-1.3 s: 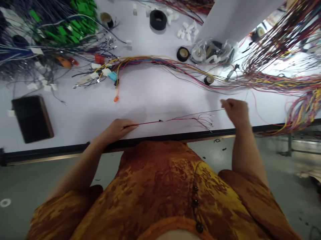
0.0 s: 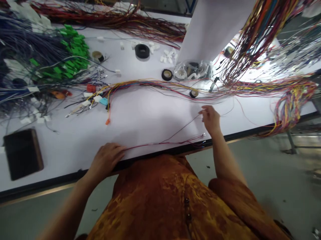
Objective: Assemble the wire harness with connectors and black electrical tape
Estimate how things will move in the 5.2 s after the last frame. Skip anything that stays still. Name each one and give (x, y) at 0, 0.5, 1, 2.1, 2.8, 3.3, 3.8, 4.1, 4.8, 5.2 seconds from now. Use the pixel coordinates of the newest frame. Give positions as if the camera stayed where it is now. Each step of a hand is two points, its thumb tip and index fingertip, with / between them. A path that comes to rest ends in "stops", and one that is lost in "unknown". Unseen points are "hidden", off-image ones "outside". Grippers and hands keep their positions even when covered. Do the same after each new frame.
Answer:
branched black wire bunch: hidden hidden (168, 101) (162, 104) (156, 108) (144, 119) (153, 114) (145, 109) (196, 92) (171, 109)
branched red wire with two white connectors: hidden hidden hidden hidden (159, 98) (159, 98) (159, 98) (159, 109) (169, 76) (153, 95)
long multicolored wire bundle: (150, 84) (150, 84) (150, 84) (153, 78) (143, 82) (149, 82) (147, 76) stops
left hand: (123, 152)/(126, 149) (136, 107)/(138, 102) (151, 102)/(151, 103) (138, 96)/(137, 88) (109, 86)/(116, 84) (118, 82)/(125, 84) (126, 88)/(132, 88) (119, 97)/(126, 94) (102, 87)/(111, 84) (138, 99)/(142, 94)
right hand: (202, 112)/(199, 109) (179, 100)/(177, 101) (183, 102)/(182, 104) (181, 122)/(178, 121) (181, 120)/(178, 121) (162, 129)/(157, 130) (168, 129)/(166, 125) (153, 113)/(149, 112) (199, 98)/(198, 99) (177, 113)/(173, 113)

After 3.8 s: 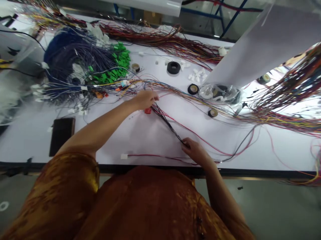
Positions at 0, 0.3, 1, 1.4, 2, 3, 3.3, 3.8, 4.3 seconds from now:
thin red wire with white connector: (166, 157) (166, 157) (166, 157) (166, 157) (166, 157) (270, 185) (266, 193) (254, 215) outside
branched black wire bunch: (172, 128) (165, 121) (221, 119) (191, 128) (185, 142) (178, 124) (179, 125) (175, 127) (175, 127)
branched red wire with two white connectors: (186, 128) (185, 133) (198, 99) (177, 113) (157, 87) (152, 89) stops
left hand: (153, 99)/(158, 100) (145, 105)/(151, 104) (133, 94)/(140, 92) (161, 110)/(165, 106) (151, 88)/(150, 80) (174, 130)/(173, 125) (173, 131)/(174, 125) (215, 197)/(227, 184) outside/(304, 234)
right hand: (182, 146)/(181, 141) (171, 126)/(167, 125) (223, 125)/(222, 124) (196, 133)/(191, 132) (194, 145)/(189, 144) (293, 193)/(277, 180) (246, 171)/(246, 169) (270, 209)/(262, 213) outside

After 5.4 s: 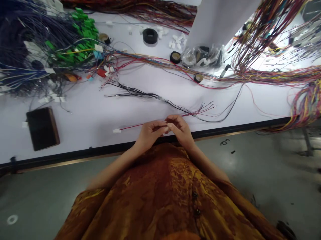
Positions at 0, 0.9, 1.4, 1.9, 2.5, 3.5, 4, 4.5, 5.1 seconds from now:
thin red wire with white connector: (166, 122) (160, 120) (159, 113) stops
branched black wire bunch: (161, 99) (161, 99) (161, 99) (163, 99) (172, 80) (152, 96) (166, 107) (156, 102) (162, 110)
right hand: (168, 124)/(169, 119) (170, 118)/(165, 122) (191, 110)/(188, 113) (185, 108)/(184, 108) (195, 85)/(193, 85) (179, 111)/(178, 102) (188, 99)/(184, 107) (204, 90)/(205, 98) (214, 85)/(215, 92)

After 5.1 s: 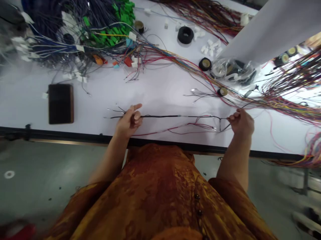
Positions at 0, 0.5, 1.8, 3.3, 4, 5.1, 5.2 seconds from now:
thin red wire with white connector: (168, 129) (168, 129) (168, 129) (174, 128) (176, 134) (167, 129) (167, 128)
branched black wire bunch: (178, 116) (158, 115) (176, 114) (177, 109) (177, 111) (179, 115) (178, 115)
left hand: (134, 103)/(141, 105) (131, 103)/(132, 98) (118, 116)/(121, 118) (124, 132)/(123, 128) (129, 124)/(128, 123) (125, 122)/(121, 122) (125, 122)/(121, 122)
right hand: (239, 105)/(237, 112) (165, 119)/(163, 121) (192, 98)/(190, 112) (133, 126)/(135, 127) (136, 125)/(139, 129) (184, 131)/(186, 121) (197, 128)/(197, 123)

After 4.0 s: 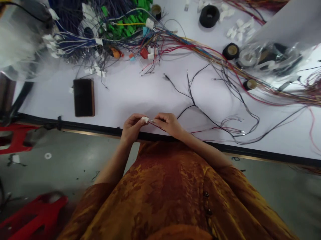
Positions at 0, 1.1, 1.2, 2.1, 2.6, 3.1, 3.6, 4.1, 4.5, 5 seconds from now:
thin red wire with white connector: (193, 131) (182, 125) (182, 124) (181, 128) (183, 127) (183, 127) (183, 127) (183, 127) (183, 127) (193, 127)
branched red wire with two white connectors: (176, 48) (176, 48) (176, 48) (197, 20) (194, 84) (178, 106) (178, 107) (200, 99) (227, 106) (210, 109)
left hand: (146, 119)/(144, 117) (142, 117)/(138, 116) (141, 116)/(138, 116) (145, 116)/(142, 112) (175, 83)/(174, 81) (176, 98)/(175, 101) (156, 101)/(153, 101) (163, 109)/(164, 110) (157, 120)/(156, 124) (141, 125)/(141, 115)
right hand: (153, 120)/(156, 124) (202, 128)/(205, 117) (217, 125)/(217, 120) (210, 17)/(208, 20) (203, 89)/(199, 91) (187, 112)/(184, 116) (191, 112)/(185, 116) (212, 103)/(205, 110) (230, 95)/(227, 100) (149, 117)/(149, 116)

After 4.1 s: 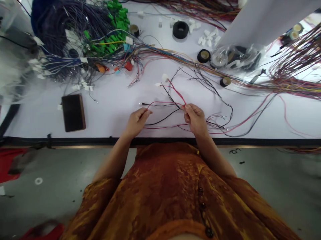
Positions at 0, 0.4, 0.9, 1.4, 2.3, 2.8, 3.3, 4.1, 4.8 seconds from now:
thin red wire with white connector: (170, 127) (170, 127) (180, 125) (178, 124) (183, 130) (172, 128) (165, 130) stops
branched black wire bunch: (181, 110) (181, 110) (181, 111) (185, 111) (184, 110) (181, 115) (178, 117) (181, 113) (181, 113)
branched red wire with two white connectors: (182, 100) (206, 103) (193, 107) (193, 106) (193, 109) (190, 109) (185, 111) (189, 106) (189, 106)
yellow wire: hidden hidden hidden hidden hidden hidden (174, 31) (165, 111) (143, 106)
left hand: (149, 113)/(151, 114) (146, 124)/(145, 128) (132, 131)/(130, 122) (132, 122)/(133, 120) (140, 128)/(138, 126) (134, 125)/(131, 124) (132, 125)/(129, 124) (158, 96)/(159, 95) (85, 85)/(103, 88)
right hand: (190, 101)/(187, 109) (206, 93)/(206, 98) (138, 122)/(137, 122) (138, 120)/(142, 123) (146, 128)/(147, 128) (190, 87)/(185, 91) (188, 33)/(184, 32) (172, 121)/(166, 121) (173, 119)/(169, 123)

